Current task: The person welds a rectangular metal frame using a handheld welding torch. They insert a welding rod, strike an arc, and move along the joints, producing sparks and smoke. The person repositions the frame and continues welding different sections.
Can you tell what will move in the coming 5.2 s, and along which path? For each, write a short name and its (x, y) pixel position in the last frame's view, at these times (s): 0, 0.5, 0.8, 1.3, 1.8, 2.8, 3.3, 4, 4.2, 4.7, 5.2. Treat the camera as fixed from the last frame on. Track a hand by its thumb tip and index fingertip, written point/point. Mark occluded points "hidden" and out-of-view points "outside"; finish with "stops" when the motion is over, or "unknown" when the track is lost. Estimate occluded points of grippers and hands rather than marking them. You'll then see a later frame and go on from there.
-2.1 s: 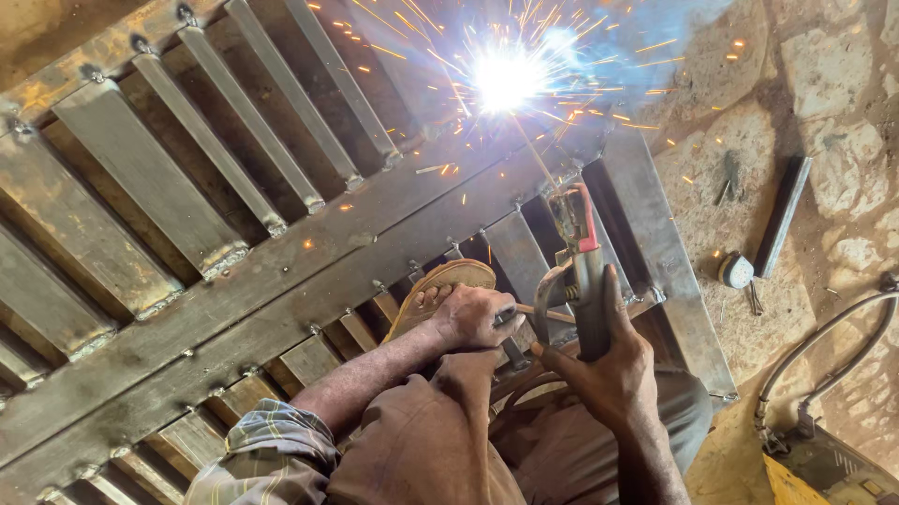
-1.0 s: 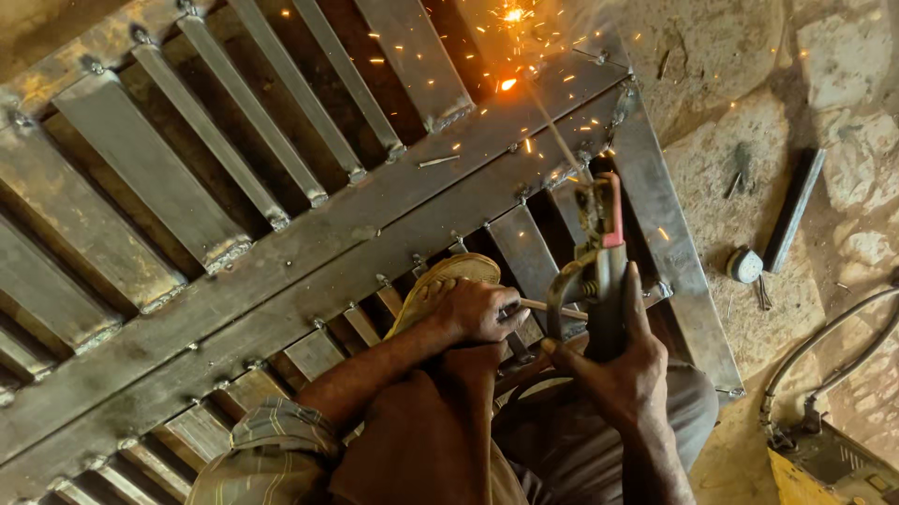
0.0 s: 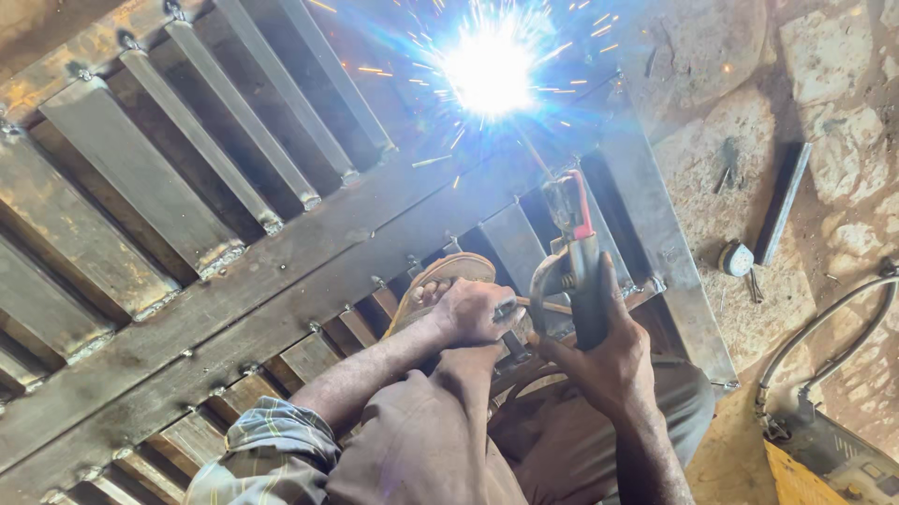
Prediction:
red and black welding electrode holder with rod: (582, 255) (579, 253) (579, 251) (653, 258) (651, 259) (616, 224) (619, 220) (625, 222) (622, 223) (623, 218) (634, 213)
left hand: (520, 314)/(507, 308) (520, 315)/(509, 308) (521, 312)/(511, 307) (529, 322)/(521, 306) (484, 342)/(470, 333) (495, 336)/(481, 331) (493, 338)/(479, 332) (493, 337)/(479, 331) (495, 336)/(478, 333) (496, 337)/(483, 331) (488, 339)/(469, 333)
right hand: (535, 340)/(614, 253) (533, 340)/(612, 249) (531, 337)/(610, 246) (568, 334)/(688, 257) (582, 333)/(689, 271) (562, 298)/(637, 240) (565, 295)/(641, 236) (569, 297)/(647, 241) (568, 295)/(646, 240) (567, 291)/(645, 235) (573, 284)/(655, 229)

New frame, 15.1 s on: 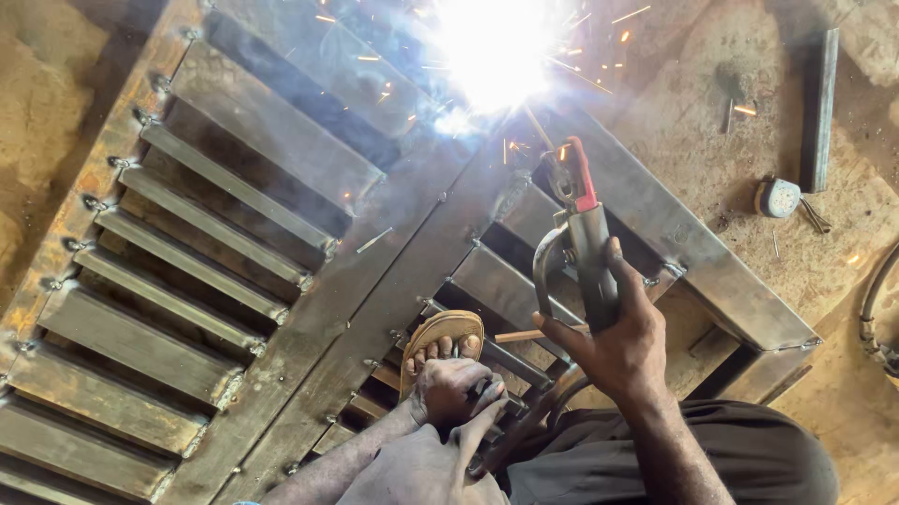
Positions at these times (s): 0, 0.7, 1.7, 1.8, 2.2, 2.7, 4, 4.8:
red and black welding electrode holder with rod: (589, 226) (620, 220) (596, 223) (596, 222) (597, 220) (599, 218) (603, 214) (604, 213)
right hand: (541, 322)/(615, 243) (580, 320)/(651, 236) (558, 314)/(625, 236) (558, 315)/(624, 236) (559, 314)/(627, 229) (559, 312)/(628, 228) (563, 308)/(634, 227) (564, 306)/(631, 226)

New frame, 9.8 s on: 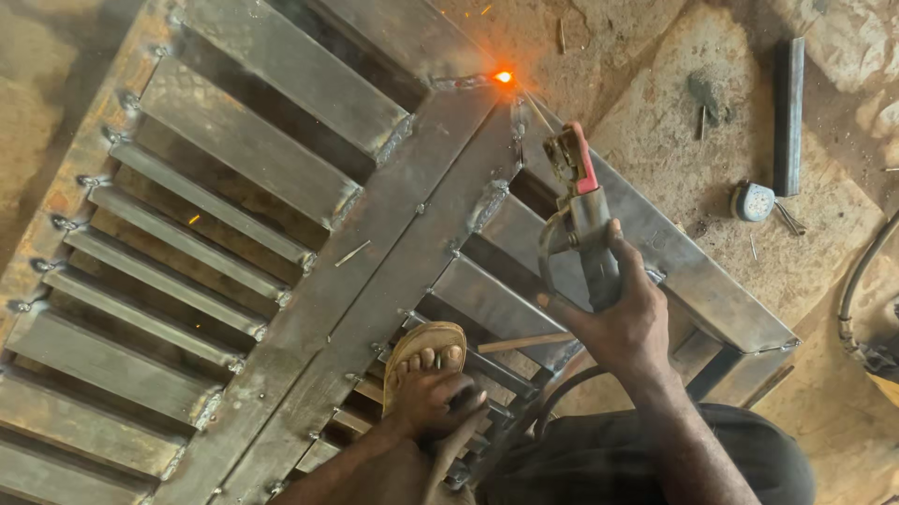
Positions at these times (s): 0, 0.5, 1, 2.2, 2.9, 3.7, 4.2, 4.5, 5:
red and black welding electrode holder with rod: (590, 209) (597, 209) (549, 218) (543, 208) (545, 212) (541, 209) (548, 207) (543, 205) (540, 206)
right hand: (543, 299)/(615, 224) (545, 300)/(617, 225) (515, 312)/(576, 226) (515, 304)/(559, 219) (511, 308)/(575, 224) (509, 305)/(570, 221) (513, 302)/(576, 217) (509, 300)/(572, 216) (508, 301)/(568, 215)

